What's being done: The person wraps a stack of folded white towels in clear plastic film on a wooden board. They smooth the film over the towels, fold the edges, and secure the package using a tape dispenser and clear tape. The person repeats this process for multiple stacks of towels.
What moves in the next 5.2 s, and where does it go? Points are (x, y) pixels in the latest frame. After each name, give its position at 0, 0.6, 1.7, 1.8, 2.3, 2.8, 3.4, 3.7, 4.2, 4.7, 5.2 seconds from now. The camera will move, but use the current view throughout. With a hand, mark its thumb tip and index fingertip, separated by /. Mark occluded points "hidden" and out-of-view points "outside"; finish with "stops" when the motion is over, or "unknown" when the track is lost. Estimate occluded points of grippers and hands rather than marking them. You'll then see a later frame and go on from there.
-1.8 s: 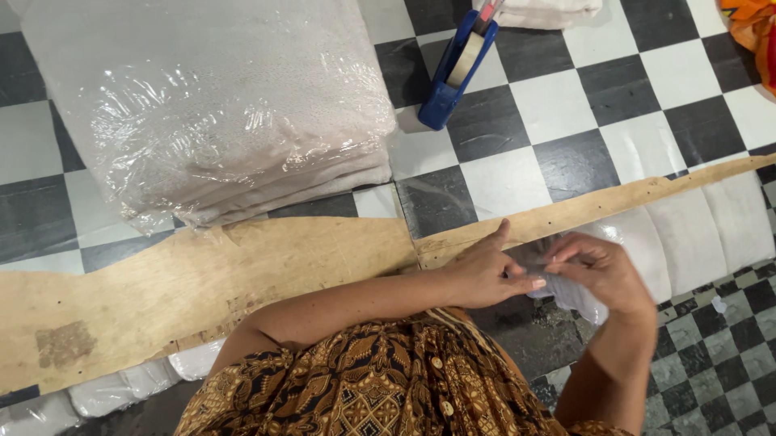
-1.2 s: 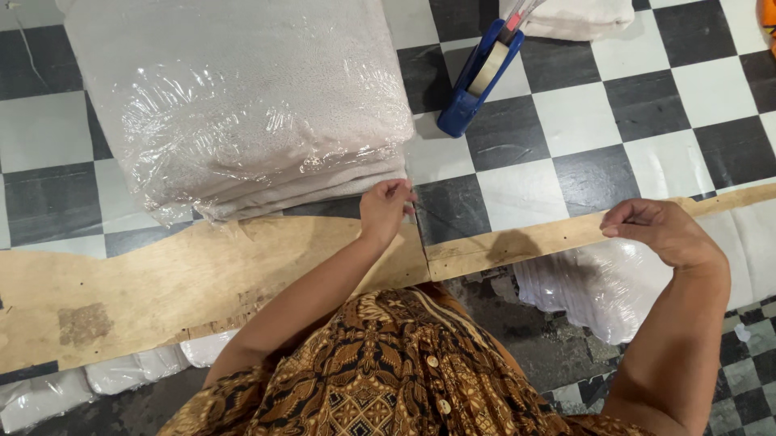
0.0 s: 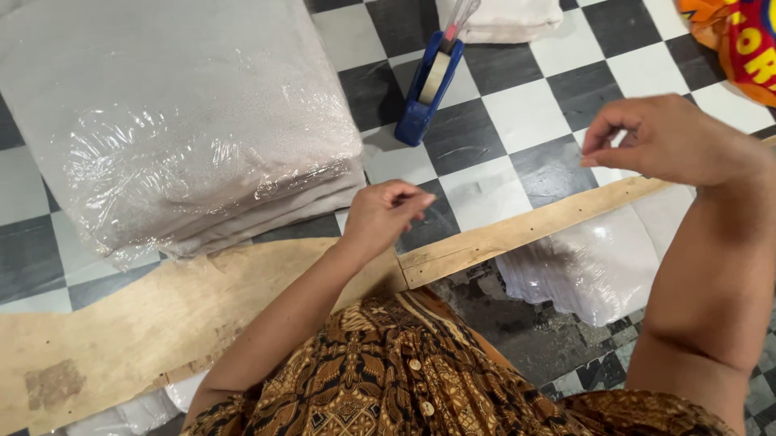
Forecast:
strip of clear tape: (507, 179) (483, 178) (487, 191) (476, 193) (388, 237) (321, 202) (267, 238) (277, 229) (292, 234) (331, 239) (302, 251)
left hand: (430, 199)/(425, 206) (486, 181)/(465, 200) (477, 191)/(482, 172) (467, 199)/(474, 182) (301, 325)/(308, 309) (268, 350)/(265, 336) (281, 355)/(283, 351) (306, 348)/(308, 344) (320, 330)/(322, 330) (325, 323)/(327, 324) (306, 327)/(311, 325)
right hand: (587, 161)/(588, 150) (481, 194)/(495, 169) (479, 213)/(453, 246) (463, 216)/(426, 246) (471, 140)/(467, 138) (374, 28)/outside (218, 104)/(197, 56) (211, 119)/(170, 74) (218, 137)/(172, 98) (313, 234)/(309, 229) (332, 308)/(328, 307)

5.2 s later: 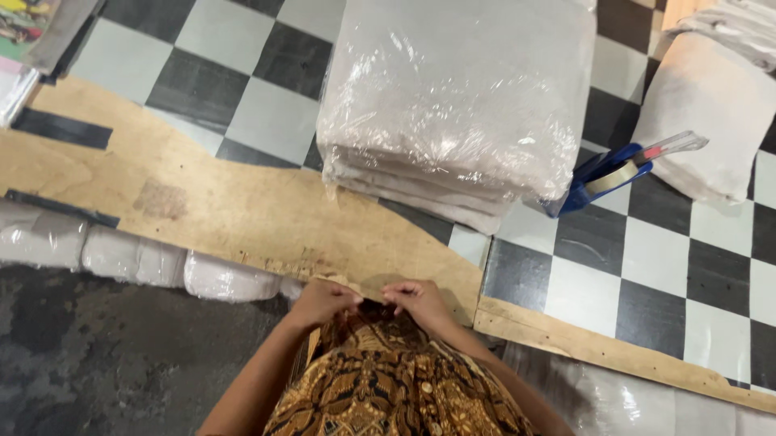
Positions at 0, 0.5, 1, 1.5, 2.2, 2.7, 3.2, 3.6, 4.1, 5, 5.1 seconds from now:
stack of white towels in clear plastic: (458, 79) (458, 79) (458, 79) (458, 79) (468, 45) (470, 32) (456, 34) (461, 43) (463, 34) stops
strip of clear tape: (394, 230) (413, 221) (418, 211) (421, 209) (441, 165) (432, 183) (425, 174) stops
left hand: (361, 292)/(362, 294) (382, 181)/(386, 182) (382, 172)/(396, 180) (381, 173)/(407, 179) (375, 157)/(401, 164) (379, 176)/(402, 177) (369, 184)/(392, 183) (366, 187)/(380, 195) (355, 193)/(377, 201) (329, 151)/(309, 115) (348, 202)/(338, 177)
right hand: (388, 293)/(384, 289) (392, 295)/(390, 284) (394, 288)/(391, 283) (394, 289)/(392, 290) (416, 191)/(415, 192) (447, 170)/(438, 161) (467, 200)/(446, 179) (470, 199)/(447, 181) (474, 231)/(468, 225) (562, 195)/(583, 176) (606, 195)/(612, 185)

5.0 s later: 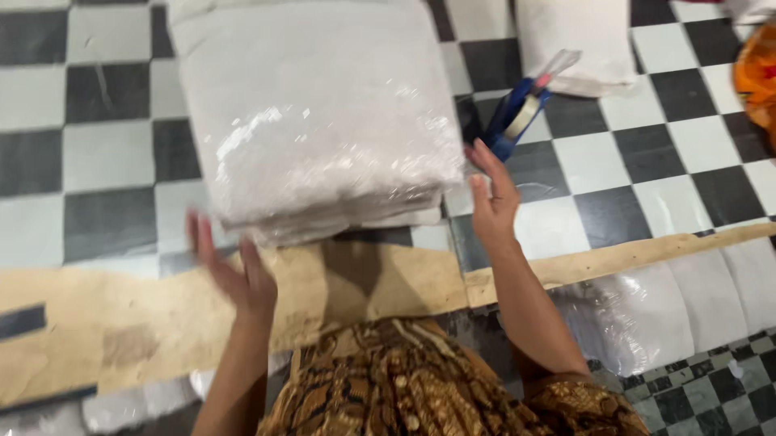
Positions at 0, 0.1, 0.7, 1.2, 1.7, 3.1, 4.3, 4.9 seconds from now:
clear and pink box cutter: (554, 68) (554, 68) (552, 50) (486, 177) stops
strip of clear tape: hidden hidden hidden hidden (463, 214) (453, 235) stops
left hand: (249, 246)/(211, 228) (290, 281)/(269, 266) (481, 145)/(473, 131) (490, 134)/(480, 144) (448, 226)/(447, 237) (425, 302)/(421, 314) stops
right hand: (474, 172)/(482, 147) (513, 148)/(514, 136) (544, 59)/(546, 55) (489, 176)/(482, 177) (491, 172)/(488, 173) (498, 168)/(495, 175) stops

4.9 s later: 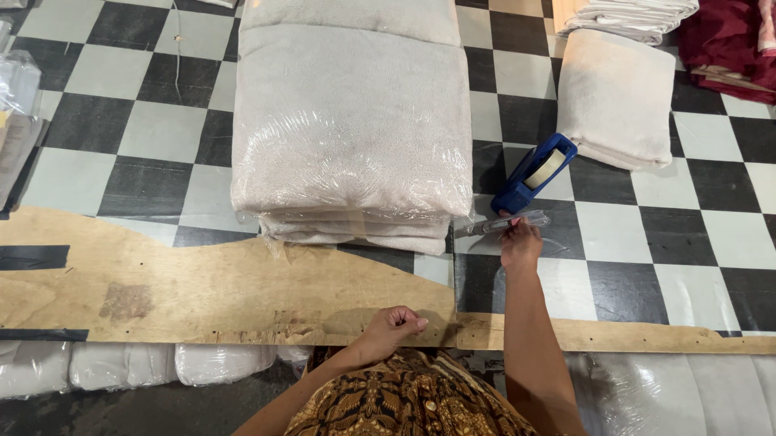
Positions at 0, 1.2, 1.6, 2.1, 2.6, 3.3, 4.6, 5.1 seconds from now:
clear and pink box cutter: (509, 223) (506, 229) (510, 227) (511, 223) (510, 224) (580, 182) (579, 136) (579, 136)
strip of clear tape: (463, 264) (464, 269) (461, 268) (456, 273) (449, 271) (451, 272) (459, 284) (482, 284)
left hand: (423, 323)/(418, 333) (424, 327)/(416, 334) (423, 325)/(415, 334) (410, 335)/(400, 348) (399, 334)/(393, 345) (400, 336)/(395, 348) (422, 354)/(398, 359) (524, 334)/(504, 336)
right hand: (525, 218)/(520, 220) (526, 223)/(518, 224) (521, 223)/(521, 226) (520, 220)/(516, 220) (525, 217)/(524, 220) (579, 181)/(585, 177) (566, 168)/(585, 163) (435, 264)/(441, 254)

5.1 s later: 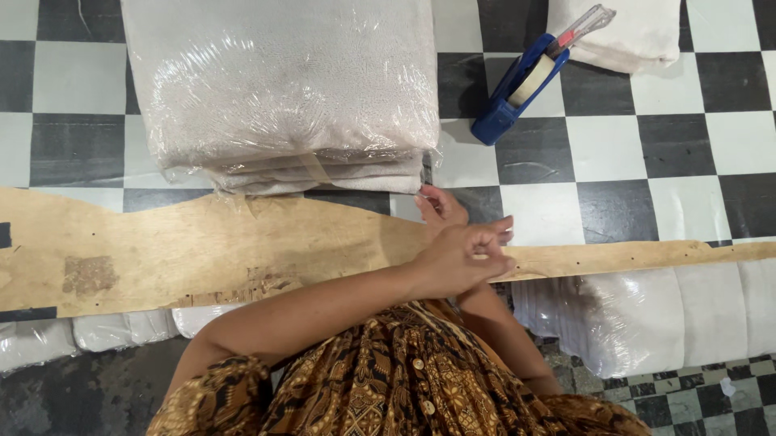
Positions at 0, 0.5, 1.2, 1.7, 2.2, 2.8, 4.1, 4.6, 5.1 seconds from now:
strip of clear tape: (467, 218) (496, 226) (492, 269) (402, 262) (363, 251) (328, 233) (239, 181) (282, 202) (287, 195)
left hand: (508, 270)/(487, 273) (583, 270)/(569, 272) (481, 285)/(455, 287) (333, 297)/(316, 304) (273, 291)/(258, 300) (262, 299)/(255, 301) (297, 284)/(296, 290) (306, 287)/(308, 283) (300, 295)/(307, 282)
right hand: (417, 199)/(423, 188) (413, 194)/(416, 189) (549, 246)/(506, 223) (508, 212)/(489, 196) (494, 198)/(484, 200) (440, 208)/(440, 145) (213, 83)/(198, 14) (295, 272)/(296, 268) (308, 271)/(305, 263)

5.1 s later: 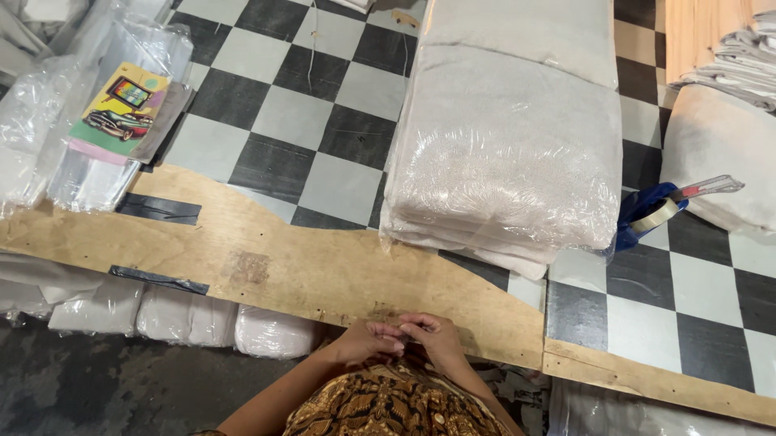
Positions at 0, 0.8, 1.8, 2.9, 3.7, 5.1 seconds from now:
stack of white towels in clear plastic: (509, 119) (516, 109) (532, 99) (507, 113) (512, 118) (512, 118)
clear and pink box cutter: (706, 188) (706, 188) (706, 188) (706, 188) (706, 188) (663, 278)
strip of clear tape: (415, 254) (427, 245) (442, 216) (431, 223) hidden hidden
left hand: (396, 348)/(401, 338) (386, 196)/(415, 210) (406, 198)/(418, 214) (378, 221)/(385, 236) (437, 261)/(436, 241) (613, 212)/(602, 222)
right hand: (408, 327)/(404, 319) (412, 317)/(412, 316) (441, 217)/(445, 212) (569, 261)/(550, 256) (625, 245)/(611, 206) (668, 274)/(665, 274)

